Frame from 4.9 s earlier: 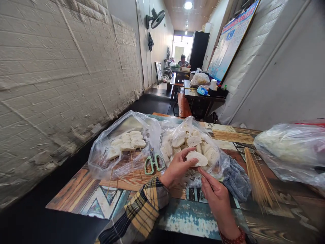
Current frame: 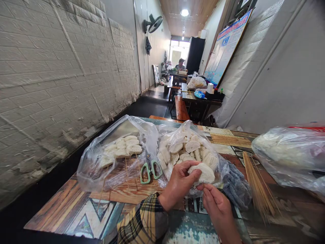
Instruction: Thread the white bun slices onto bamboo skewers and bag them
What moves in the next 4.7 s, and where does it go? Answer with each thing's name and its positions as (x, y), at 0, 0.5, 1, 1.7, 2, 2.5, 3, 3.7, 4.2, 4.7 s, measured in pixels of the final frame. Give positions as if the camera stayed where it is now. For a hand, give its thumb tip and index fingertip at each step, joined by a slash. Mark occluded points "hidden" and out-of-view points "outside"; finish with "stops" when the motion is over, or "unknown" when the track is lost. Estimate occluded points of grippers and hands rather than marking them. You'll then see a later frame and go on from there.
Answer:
bamboo skewer: (204, 186) (203, 186) (203, 185) (204, 184) (202, 185) (202, 187) (199, 182) (207, 179) (213, 177) (212, 179)
long oval white bun slice: (202, 173) (203, 175) (200, 171) (202, 172) (200, 173) (200, 175) (196, 169) (203, 171) (213, 167) (211, 168)
left hand: (203, 171)/(203, 167) (205, 172)/(204, 170) (201, 170)/(201, 162) (201, 170)/(201, 160) (196, 163)/(201, 164) (201, 169)/(202, 168) (195, 162)/(197, 162) (198, 164)/(197, 160) (188, 162)/(190, 157) (189, 165)/(191, 162)

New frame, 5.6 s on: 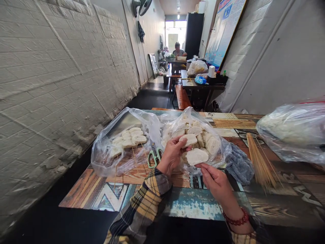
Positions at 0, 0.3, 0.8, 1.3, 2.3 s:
oval white bun slice: (188, 140) (188, 140) (188, 140) (191, 142) (192, 145)

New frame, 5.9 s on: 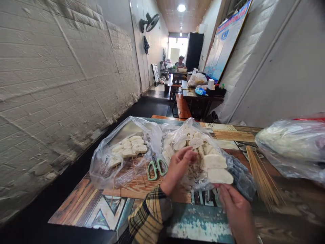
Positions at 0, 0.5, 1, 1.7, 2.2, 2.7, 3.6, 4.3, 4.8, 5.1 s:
bamboo skewer: hidden (228, 178) (228, 177) (229, 178) (228, 178) (228, 177) (228, 178) (237, 179) (234, 179) (233, 179)
long oval white bun slice: hidden (227, 169) (226, 169) (227, 170) (227, 169) (228, 170) (227, 170) (236, 171) (234, 171) (232, 171)
oval white bun slice: hidden (223, 156) (222, 156) (224, 157) (224, 156) (224, 156) (224, 156) (234, 157) (232, 158) (230, 157)
left hand: (193, 152)/(194, 149) (188, 156)/(188, 156) (186, 161)/(186, 159) (191, 161)/(195, 153) (186, 167)/(185, 166) (187, 166)/(188, 161) (184, 168)/(192, 163) (183, 166)/(190, 159) (175, 151)/(179, 146) (182, 152)/(186, 149)

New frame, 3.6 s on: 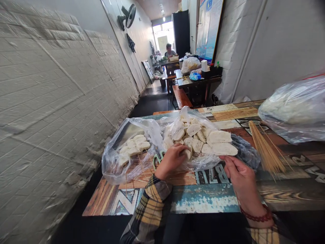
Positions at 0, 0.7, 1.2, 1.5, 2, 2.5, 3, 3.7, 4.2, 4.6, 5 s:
bamboo skewer: (225, 157) (233, 155) (231, 156) (231, 156) (229, 155) (224, 157) (230, 156) (239, 155) (236, 154) (236, 155) (226, 158)
long oval white bun slice: (223, 149) (232, 149) (230, 149) (229, 149) (228, 149) (223, 151) (229, 150) (238, 149) (235, 148) (235, 147) (224, 151)
oval white bun slice: (219, 137) (228, 135) (227, 137) (225, 136) (223, 136) (219, 137) (226, 137) (236, 135) (232, 135) (232, 134) (219, 137)
left hand: (184, 156)/(190, 150) (183, 154)/(189, 146) (173, 142)/(175, 137) (179, 141)/(183, 138) (188, 141)/(189, 143) (188, 139)/(185, 137) (186, 141)/(187, 134) (192, 147)/(193, 142) (202, 136)/(203, 137) (204, 133)/(206, 135) (200, 133)/(201, 131)
right hand: (225, 158)/(219, 158) (231, 157)/(225, 155) (230, 158)/(223, 157) (229, 158)/(222, 157) (228, 157)/(221, 156) (225, 159)/(218, 159) unknown

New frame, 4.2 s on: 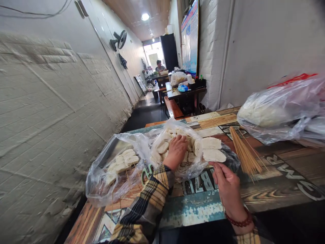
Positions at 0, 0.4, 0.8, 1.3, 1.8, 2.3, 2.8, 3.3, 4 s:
bamboo skewer: (216, 162) (215, 162) (207, 166) (200, 172) (194, 181) (191, 181) (191, 181) stops
long oval white bun slice: (214, 156) (214, 155) (205, 160) (198, 165) (191, 175) (188, 175) stops
oval white bun slice: (211, 144) (211, 143) (200, 147) (191, 154) (184, 163) stops
small white bun slice: hidden hidden (185, 144) (171, 151) (166, 152) (169, 151) (169, 152) (170, 151) (174, 151)
left hand: (188, 146)/(189, 147) (189, 144)/(191, 145) (182, 144)/(185, 142) (172, 155)/(172, 148) (166, 153)/(167, 145) (166, 151)/(169, 146) (167, 151)/(170, 146) (168, 152)/(170, 145) (169, 153)/(171, 144)
right hand: (215, 165)/(208, 164) (216, 164)/(208, 164) (208, 169)/(202, 170) (200, 173)/(196, 177) (192, 184)/(190, 188) (190, 185)/(188, 188) (189, 184)/(188, 187) (189, 183)/(188, 187) (188, 182)/(188, 186)

